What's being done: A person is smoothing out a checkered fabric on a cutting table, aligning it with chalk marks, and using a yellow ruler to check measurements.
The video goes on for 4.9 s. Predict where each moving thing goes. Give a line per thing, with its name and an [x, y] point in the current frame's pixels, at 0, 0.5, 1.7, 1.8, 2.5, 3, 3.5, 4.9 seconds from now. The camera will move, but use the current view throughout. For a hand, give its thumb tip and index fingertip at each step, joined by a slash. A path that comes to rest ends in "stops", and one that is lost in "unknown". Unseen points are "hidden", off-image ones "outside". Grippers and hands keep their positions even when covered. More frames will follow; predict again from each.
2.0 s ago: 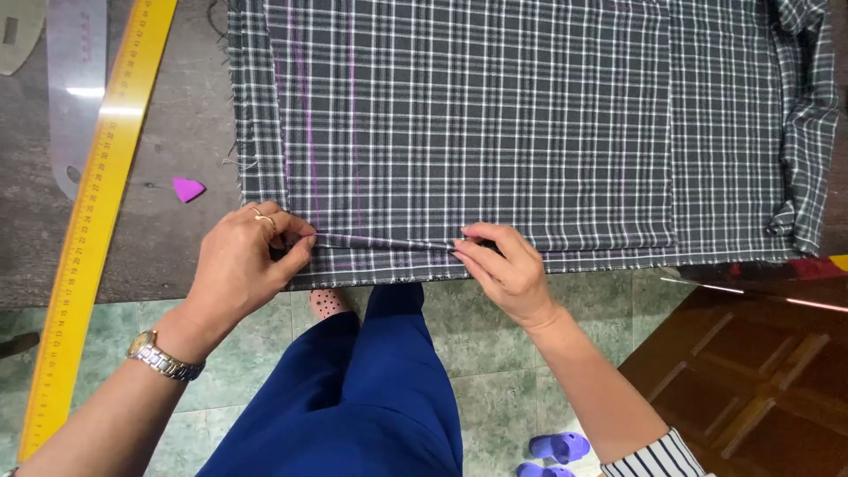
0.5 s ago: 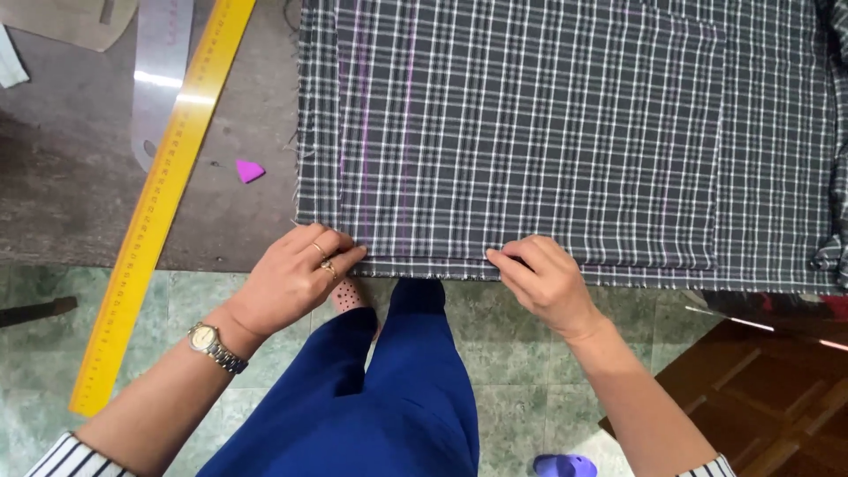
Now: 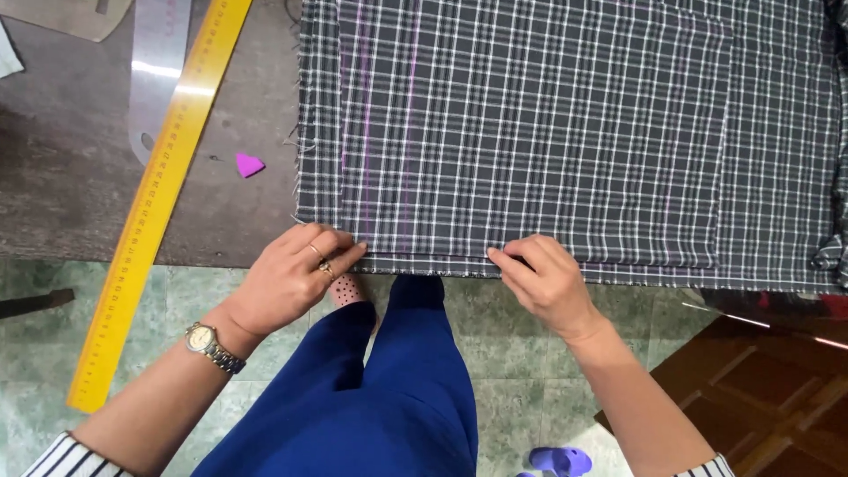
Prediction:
cut checkered fabric panel with purple chalk lines: [530, 114] [527, 107] [537, 101] [539, 101] [569, 112] [571, 120] [569, 122] [571, 115]
left hand: [345, 257]/[359, 251] [347, 251]/[364, 252] [482, 251]/[486, 254] [484, 251]/[488, 252] [501, 256]/[507, 251] [507, 259]/[504, 261] [512, 262]/[506, 262] [611, 264]/[616, 258]
right hand: [501, 256]/[488, 250] [502, 259]/[493, 251] [596, 252]/[593, 241] [599, 254]/[596, 241] [608, 256]/[603, 249] [612, 268]/[604, 259] [606, 267]/[601, 261] [699, 269]/[696, 267]

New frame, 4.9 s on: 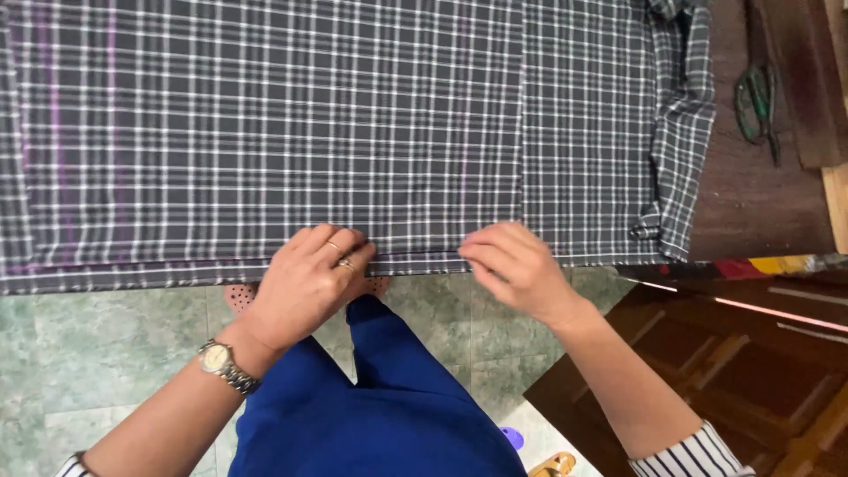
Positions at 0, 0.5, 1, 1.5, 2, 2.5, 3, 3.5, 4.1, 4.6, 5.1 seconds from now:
cut checkered fabric panel with purple chalk lines: [272, 87] [268, 83] [270, 84] [270, 80] [272, 75] [289, 79] [290, 79] [288, 78] [263, 107] [251, 117] [251, 117]
left hand: [362, 259]/[369, 252] [363, 258]/[373, 252] [395, 254]/[400, 254] [400, 256]/[402, 254] [418, 258]/[419, 254] [469, 252]/[466, 248] [472, 252]/[472, 248] [467, 251]/[476, 246] [443, 266]/[479, 242] [335, 137]/[355, 97] [433, 33]/[449, 23]
right hand: [469, 256]/[463, 254] [473, 250]/[471, 247] [486, 248]/[482, 246] [487, 252]/[482, 250] [512, 242]/[507, 241] [530, 241]/[533, 244] [533, 241]/[536, 247] [526, 241]/[531, 246] [527, 183]/[530, 195] [483, 171]/[479, 177] [516, 28]/[522, 25]

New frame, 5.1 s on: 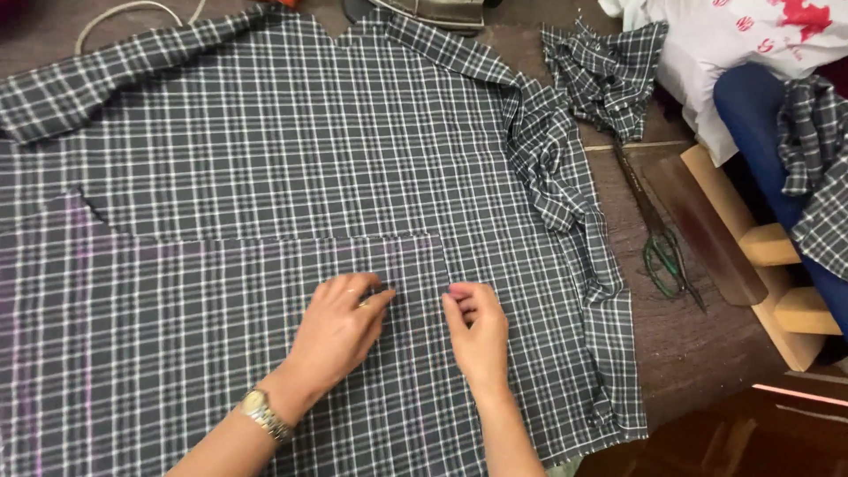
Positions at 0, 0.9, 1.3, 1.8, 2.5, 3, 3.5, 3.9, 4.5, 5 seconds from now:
cut checkered fabric panel with purple chalk lines: [225, 378] [258, 360] [261, 352] [256, 372] stops
left hand: [379, 314]/[391, 299] [404, 271]/[417, 246] [388, 269]/[400, 240] [395, 284]/[400, 242] [395, 334]/[403, 292] outside/[324, 439] outside [302, 475]/[258, 433] outside [125, 378]/[66, 333]
right hand: [447, 297]/[452, 289] [439, 253]/[439, 247] [421, 247]/[425, 227] [391, 317]/[414, 276] [497, 430]/[522, 396] [362, 476]/[372, 426] [434, 440]/[446, 400] [338, 435]/[345, 384] [377, 385]/[394, 335] [320, 340]/[330, 290]

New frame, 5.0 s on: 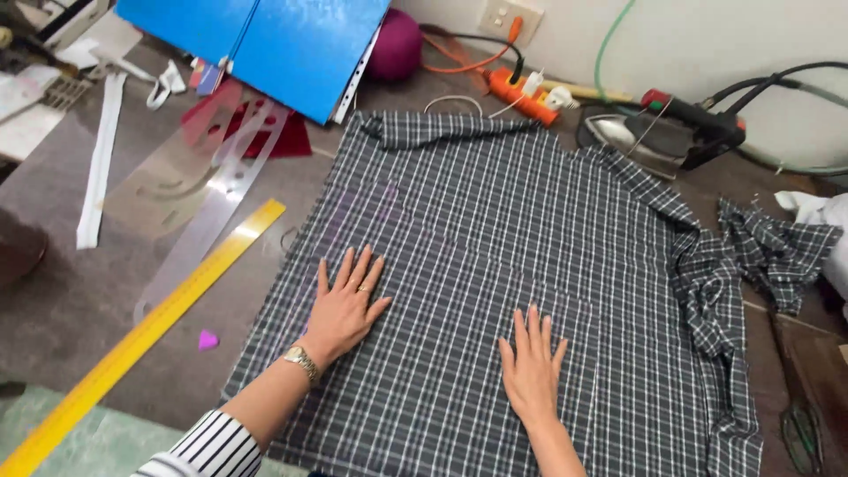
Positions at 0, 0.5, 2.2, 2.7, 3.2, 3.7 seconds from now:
left hand: [389, 302]/[381, 259] [404, 240]/[408, 206] [276, 240]/[274, 216] stops
right hand: [505, 342]/[521, 312] [534, 328]/[552, 303] [656, 382]/[680, 370] [652, 382]/[676, 371] [647, 384]/[673, 371] [650, 377]/[672, 374]

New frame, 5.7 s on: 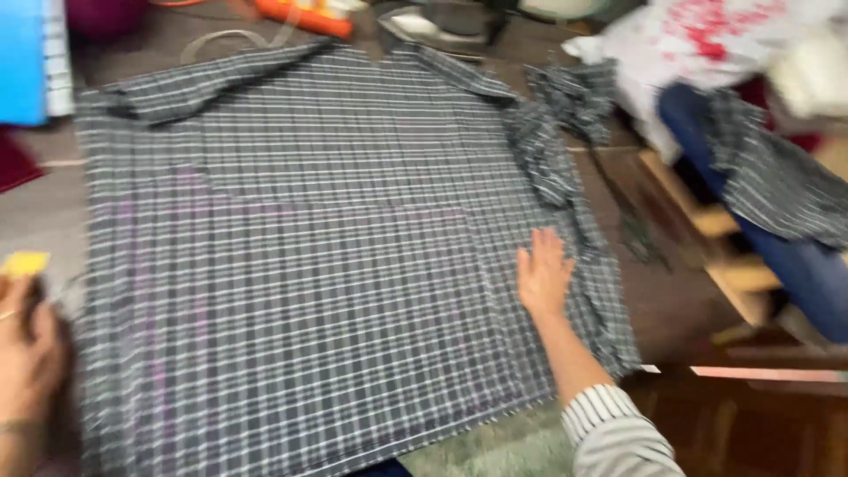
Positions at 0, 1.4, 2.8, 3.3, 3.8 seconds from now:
left hand: [47, 307]/[43, 277] [37, 307]/[19, 278] [27, 308]/[8, 277] stops

